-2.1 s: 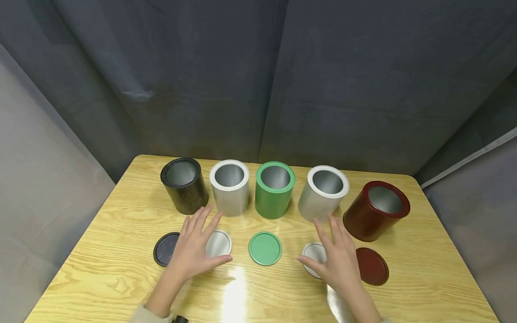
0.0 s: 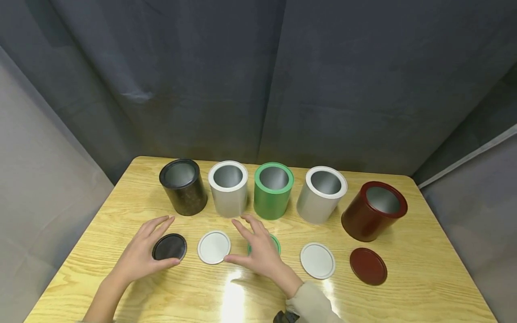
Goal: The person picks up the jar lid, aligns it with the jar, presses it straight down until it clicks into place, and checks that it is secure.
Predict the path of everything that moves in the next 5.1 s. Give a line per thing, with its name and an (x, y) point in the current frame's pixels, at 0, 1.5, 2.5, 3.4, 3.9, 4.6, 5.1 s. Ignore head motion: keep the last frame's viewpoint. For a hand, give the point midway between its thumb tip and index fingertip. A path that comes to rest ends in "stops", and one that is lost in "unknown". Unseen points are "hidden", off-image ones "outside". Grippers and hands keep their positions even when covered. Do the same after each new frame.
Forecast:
black round lid: (170, 249) (170, 249) (170, 249) (175, 249) (176, 247) (175, 242) (177, 239)
left hand: (187, 237) (170, 240) (170, 249) (172, 249) (171, 248) (170, 244) (170, 241)
right hand: (238, 237) (201, 238) (191, 247) (189, 247) (189, 246) (188, 240) (188, 239)

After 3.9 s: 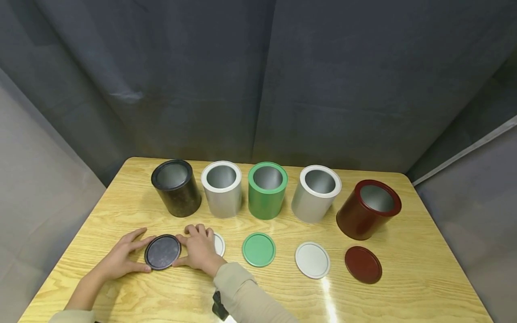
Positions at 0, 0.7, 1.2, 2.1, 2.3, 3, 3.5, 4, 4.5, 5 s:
black round lid: (163, 252) (161, 247) (162, 244) (163, 237) (163, 235) (162, 229) (159, 223) (157, 213) (157, 204) (158, 195)
left hand: (165, 250) (163, 246) (163, 243) (165, 236) (165, 235) (161, 229) (158, 224) (156, 214) (157, 206) (158, 198)
right hand: (183, 247) (182, 242) (181, 241) (183, 234) (183, 233) (182, 227) (180, 221) (179, 211) (178, 203) (179, 193)

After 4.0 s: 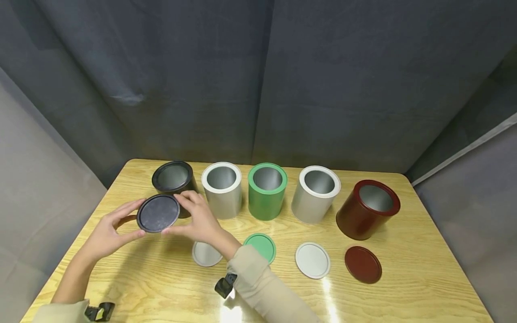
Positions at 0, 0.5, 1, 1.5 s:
black round lid: (158, 214) (158, 205) (159, 196) (161, 186)
left hand: (157, 215) (158, 207) (159, 198) (161, 188)
right hand: (179, 212) (178, 203) (179, 194) (181, 184)

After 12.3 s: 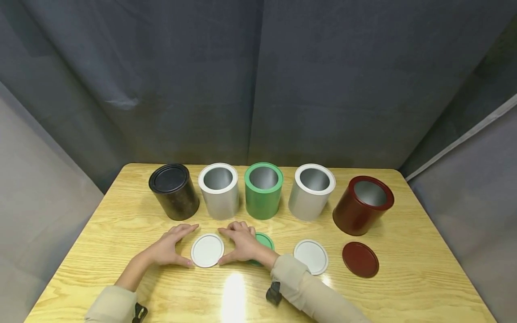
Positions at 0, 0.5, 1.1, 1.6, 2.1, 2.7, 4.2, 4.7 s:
white round lid: (208, 250) (208, 250) (208, 251) (208, 250) (208, 249) (209, 247) (209, 241) (209, 238)

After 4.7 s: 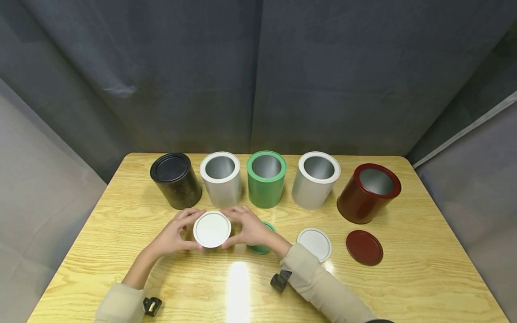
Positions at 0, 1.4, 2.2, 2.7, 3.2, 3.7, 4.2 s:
white round lid: (212, 229) (212, 220) (212, 208) (212, 198) (213, 187) (214, 178) (217, 171)
left hand: (213, 227) (211, 219) (209, 208) (209, 197) (210, 188) (212, 180) (215, 172)
right hand: (230, 227) (230, 218) (230, 207) (231, 197) (232, 187) (233, 178) (235, 171)

